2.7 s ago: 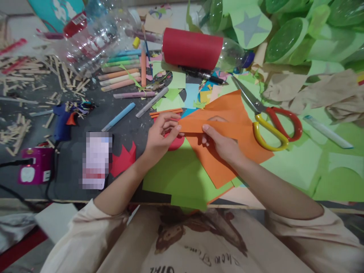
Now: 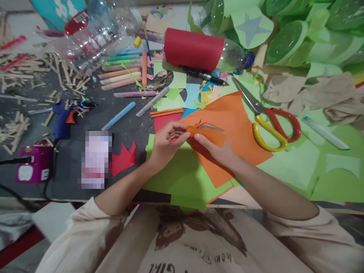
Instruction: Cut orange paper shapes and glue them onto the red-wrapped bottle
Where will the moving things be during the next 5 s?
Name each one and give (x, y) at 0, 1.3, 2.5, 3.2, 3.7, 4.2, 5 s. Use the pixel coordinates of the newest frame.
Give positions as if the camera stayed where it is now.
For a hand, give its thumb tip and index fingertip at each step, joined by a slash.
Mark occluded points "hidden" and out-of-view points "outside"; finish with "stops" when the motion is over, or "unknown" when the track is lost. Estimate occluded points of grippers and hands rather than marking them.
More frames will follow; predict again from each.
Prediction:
orange paper strip: (206, 135) (192, 145) (190, 146) (190, 147) (187, 133) (197, 135) (194, 133)
left hand: (189, 135)/(183, 131) (192, 135)/(190, 136) (188, 135)/(189, 138) (187, 136)/(186, 140) (179, 124)/(176, 127) (191, 139)/(183, 147) (194, 133)/(193, 128)
right hand: (192, 134)/(196, 141) (191, 135)/(196, 138) (194, 137)/(195, 140) (193, 135)/(198, 139) (201, 131)/(195, 130) (207, 127)/(208, 135) (200, 132)/(205, 141)

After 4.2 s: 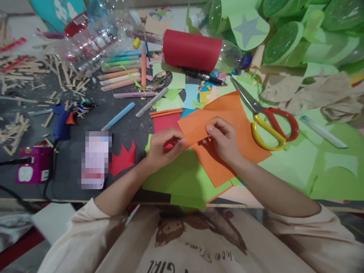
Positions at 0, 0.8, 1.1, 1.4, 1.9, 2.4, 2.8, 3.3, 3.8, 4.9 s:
orange paper strip: (196, 135) (193, 133) (193, 133) (195, 134) (193, 138) (189, 134) (188, 134) (188, 135) (191, 137) (192, 138)
scissors with red and yellow handles: (260, 114) (260, 114) (260, 114) (260, 114) (260, 114) (262, 114) (261, 114) (316, 121) (244, 157) (235, 156)
left hand: (190, 139)/(182, 147) (193, 132)/(192, 127) (194, 132)/(191, 128) (198, 138)/(193, 132) (199, 142)/(196, 150) (192, 136)/(193, 141) (190, 132)/(195, 131) (192, 133)/(194, 140) (194, 140)/(193, 144) (198, 145)/(196, 152)
right hand: (206, 126)/(207, 135) (198, 131)/(204, 141) (199, 131)/(206, 141) (200, 130)/(203, 137) (195, 140)/(198, 138) (274, 127)/(274, 107) (260, 131)/(259, 108) (285, 133)/(304, 121) (233, 171)/(236, 155) (221, 168)/(226, 158)

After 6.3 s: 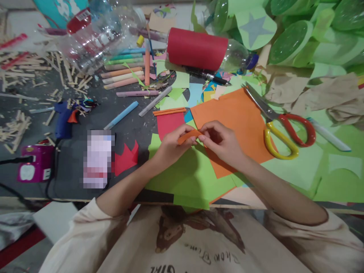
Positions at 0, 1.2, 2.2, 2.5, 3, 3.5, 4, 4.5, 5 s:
orange paper strip: (191, 136) (200, 121) (211, 122) (205, 132) (205, 131) (200, 144) (192, 131) stops
left hand: (199, 138)/(194, 139) (188, 131)/(184, 123) (195, 142)/(197, 131) (197, 142)/(203, 128) (200, 146)/(203, 129) (198, 143)/(204, 142) (190, 136)/(193, 126) (186, 139)/(194, 127) (187, 140)/(198, 126)
right hand: (195, 137)/(201, 138) (208, 124)/(214, 120) (214, 118)/(213, 120) (205, 125)/(210, 128) (208, 125)/(214, 133) (206, 130)/(210, 135) (276, 133)/(272, 113) (272, 135)/(273, 108) (276, 129)/(277, 113)

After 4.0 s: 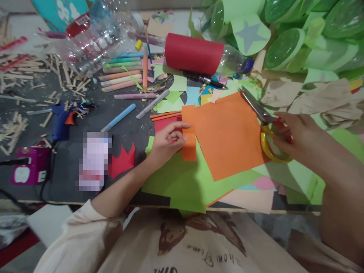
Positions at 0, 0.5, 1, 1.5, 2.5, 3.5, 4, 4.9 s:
orange paper strip: (189, 133) (189, 134) (190, 136) (192, 134) (194, 145) (187, 130) (191, 137) (199, 140)
scissors with red and yellow handles: (270, 124) (270, 123) (276, 122) (283, 144) (238, 152) (267, 125) stops
left hand: (187, 139)/(190, 129) (184, 142)/(191, 129) (185, 142)/(195, 129) (188, 143)/(195, 127) (193, 146)/(201, 134) (184, 138)/(189, 122) (192, 147)/(194, 131) (196, 144)/(198, 132)
right hand: (273, 136)/(269, 116) (269, 138)/(270, 111) (273, 132)/(274, 116) (263, 153)/(269, 140) (228, 164)/(231, 155) (266, 130)/(270, 116) (192, 152)/(185, 140) (202, 139)/(204, 132)

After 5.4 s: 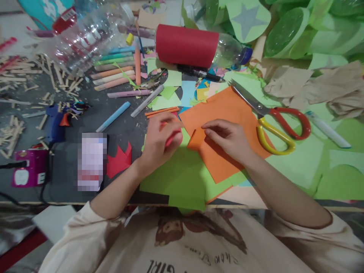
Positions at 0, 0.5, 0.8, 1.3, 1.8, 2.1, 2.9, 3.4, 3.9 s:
black pen: (201, 73) (201, 73) (201, 73) (201, 73) (201, 73) (199, 73) (244, 145) (258, 125) (238, 142)
left hand: (183, 135)/(186, 127) (195, 154)/(198, 154) (200, 160)/(198, 156) (201, 161)/(199, 157) (200, 160)/(198, 157) (202, 161)/(198, 157) (200, 159)/(201, 154) stops
right hand: (205, 132)/(201, 132) (204, 132)/(199, 136) (204, 131)/(199, 133) (204, 131)/(200, 133) (202, 128)/(198, 128) (212, 85)/(211, 85) (202, 136)/(205, 136) (231, 109)/(221, 119) (200, 135)/(205, 137)

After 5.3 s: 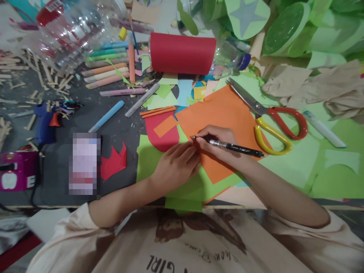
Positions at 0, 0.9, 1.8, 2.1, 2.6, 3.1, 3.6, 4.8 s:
black pen: (229, 146) (230, 146) (235, 144) (234, 142) (237, 141) (240, 138) (244, 135) (246, 133)
right hand: (192, 139)/(199, 145) (198, 137)/(202, 143) (204, 134)/(209, 141) (203, 135)/(208, 141) (205, 135)/(209, 139) (206, 134)/(210, 138) (207, 134)/(211, 139) (208, 135)/(214, 139)

